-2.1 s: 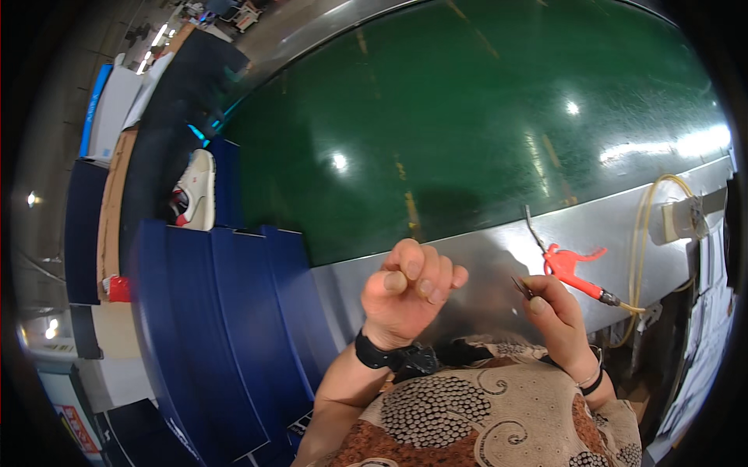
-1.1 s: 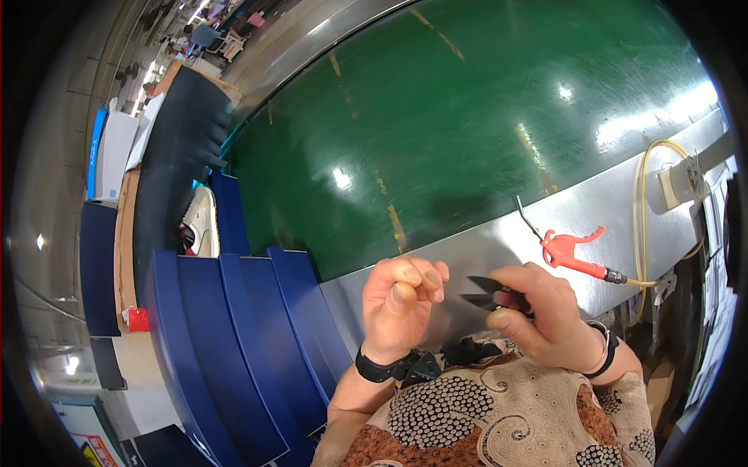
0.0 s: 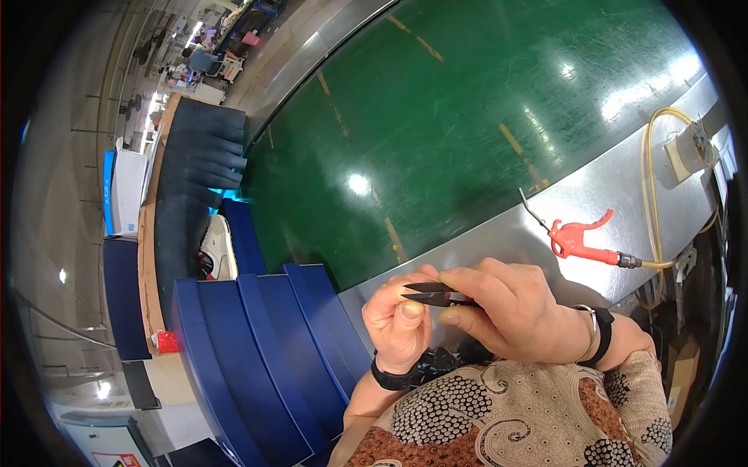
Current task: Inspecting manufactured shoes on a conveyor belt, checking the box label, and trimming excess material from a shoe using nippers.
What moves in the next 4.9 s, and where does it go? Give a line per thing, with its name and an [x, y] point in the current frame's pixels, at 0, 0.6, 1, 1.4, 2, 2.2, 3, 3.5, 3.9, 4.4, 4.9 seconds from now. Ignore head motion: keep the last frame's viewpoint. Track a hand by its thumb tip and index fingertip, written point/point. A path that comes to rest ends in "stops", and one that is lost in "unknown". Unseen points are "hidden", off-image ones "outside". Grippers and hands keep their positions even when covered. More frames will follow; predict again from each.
black thread nippers: [445, 295] [451, 291] [456, 293] [455, 293] [469, 279] [461, 288] [462, 287] [460, 283] [490, 261] [485, 277] [473, 306]
left hand: [411, 312]/[417, 291] [419, 309]/[423, 291] [420, 309]/[429, 292] [425, 308]/[426, 290] [413, 303]/[422, 280] [415, 299]/[424, 279] [420, 301]/[429, 283] [421, 297]/[427, 277] [403, 297]/[420, 290] [385, 291]/[405, 299] [415, 305]/[434, 294]
right hand: [451, 316]/[448, 274] [457, 308]/[451, 272] [460, 310]/[457, 273] [458, 310]/[453, 275] [463, 301]/[467, 264] [459, 309]/[459, 273] [460, 304]/[462, 270] [463, 300]/[463, 272] [481, 280]/[486, 249] [478, 294]/[485, 264] [470, 324]/[472, 287]

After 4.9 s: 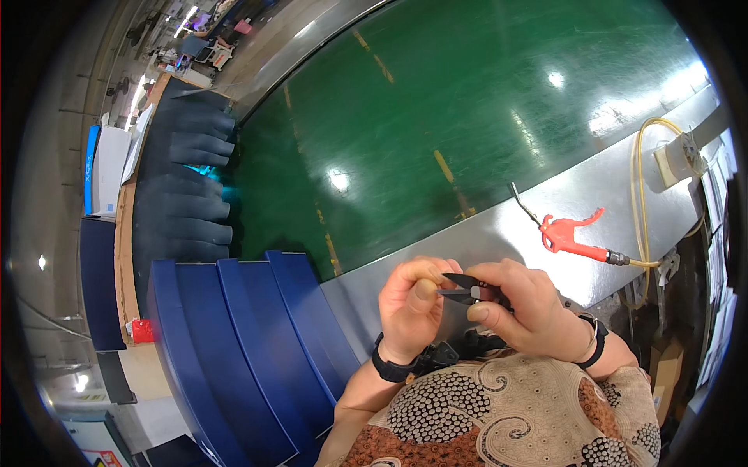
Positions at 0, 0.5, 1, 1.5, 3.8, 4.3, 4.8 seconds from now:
left hand: [417, 288]/[435, 278] [433, 307]/[439, 281] [442, 297]/[446, 284] [443, 292]/[445, 271] unknown
right hand: [472, 309]/[475, 271] [471, 314]/[481, 273] [471, 305]/[483, 267] [477, 297]/[484, 261] [638, 177]/[649, 165] [548, 226]/[555, 202] [549, 241]/[552, 221]

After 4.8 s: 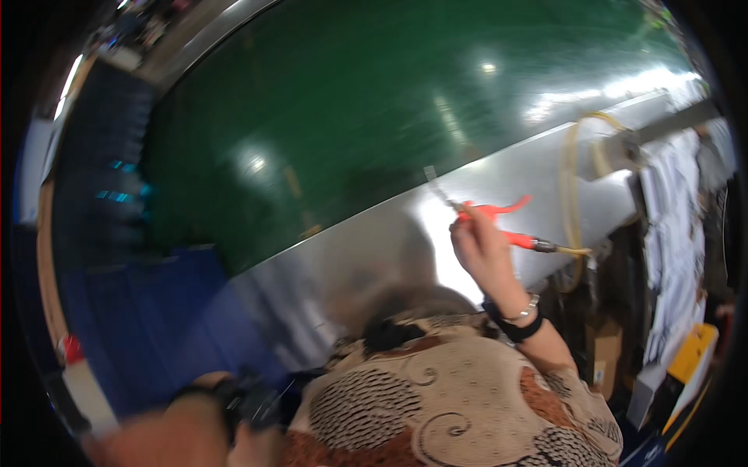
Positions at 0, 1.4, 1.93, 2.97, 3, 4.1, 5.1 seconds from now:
right hand: [463, 230]/[466, 210] [443, 249]/[440, 235] [442, 248]/[439, 234] [442, 251]/[440, 239] [442, 251]/[439, 240] [447, 258]/[427, 261] [441, 271]/[430, 269]

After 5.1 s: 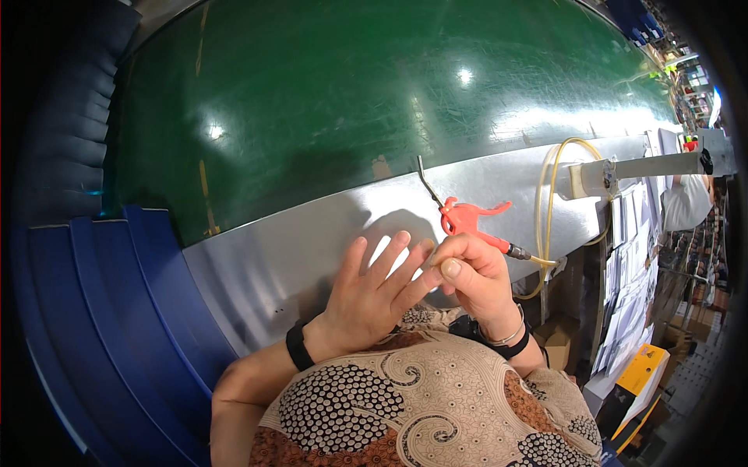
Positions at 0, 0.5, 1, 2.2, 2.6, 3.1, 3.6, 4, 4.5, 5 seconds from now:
left hand: [415, 289]/[435, 265] [389, 283]/[401, 255] [345, 251]/[331, 236] [385, 268]/[369, 260] [392, 254]/[382, 249] [402, 262]/[393, 255] [402, 261]/[388, 256] [396, 260]/[381, 254] [395, 257]/[377, 256] [388, 257]/[380, 250]
right hand: [446, 265]/[432, 261] [404, 233]/[393, 247] [393, 230]/[392, 220] [389, 228]/[386, 219] [385, 242]/[383, 232] [384, 258]/[387, 249] [384, 257]/[384, 244] [382, 259]/[380, 243] [384, 253]/[378, 242] [394, 249]/[389, 238]

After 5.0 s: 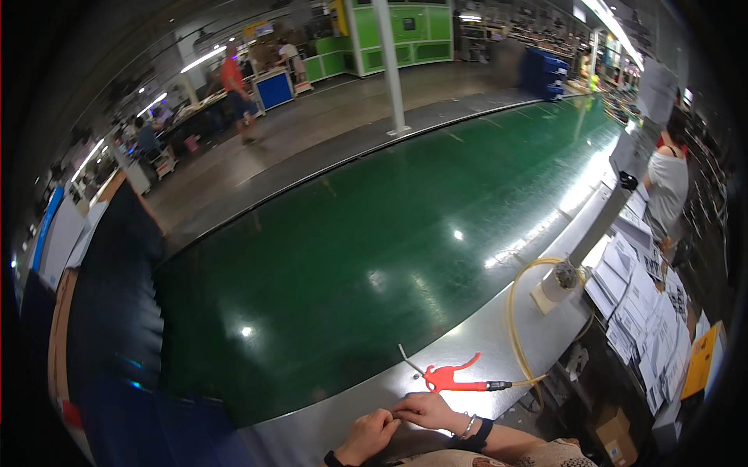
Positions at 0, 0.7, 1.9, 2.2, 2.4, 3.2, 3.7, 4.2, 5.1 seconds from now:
red air blow gun: [444, 378] [444, 378] [444, 378] [444, 378] [444, 378] [408, 273] [310, 235] [360, 220] [351, 366]
left hand: [396, 423]/[389, 420] [402, 421]/[399, 415] [397, 425]/[393, 418] [397, 423]/[394, 418] [396, 422]/[394, 418] [376, 375]/[360, 365] [377, 374]/[365, 367] [376, 375]/[366, 368] [366, 377]/[355, 364]
right hand: [400, 417]/[395, 410] [403, 418]/[397, 412] [400, 418]/[395, 412] [401, 417]/[397, 411] [411, 415]/[406, 406] [415, 285]/[413, 265] [310, 244]/[324, 234] [354, 228]/[367, 221] [355, 380]/[351, 353]

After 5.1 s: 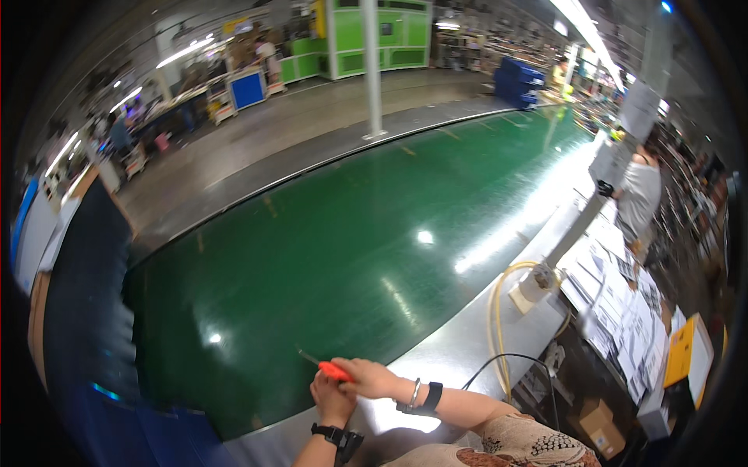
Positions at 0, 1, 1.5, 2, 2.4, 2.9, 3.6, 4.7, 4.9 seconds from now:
red air blow gun: [335, 372] [381, 410] [419, 436] [491, 443] [538, 437] [574, 437] [555, 429] [412, 407] [408, 395]
left hand: [349, 383]/[337, 370] [341, 383]/[338, 382] [343, 383]/[340, 384] [343, 383]/[339, 384] [346, 384]/[344, 383] stops
right hand: [341, 386]/[334, 359] [379, 461]/[351, 452] [429, 466]/[390, 459] [499, 460]/[452, 465] [551, 450]/[511, 466] [572, 441]/[549, 463] [544, 433]/[527, 451] [413, 423]/[398, 403] [408, 410]/[400, 388]

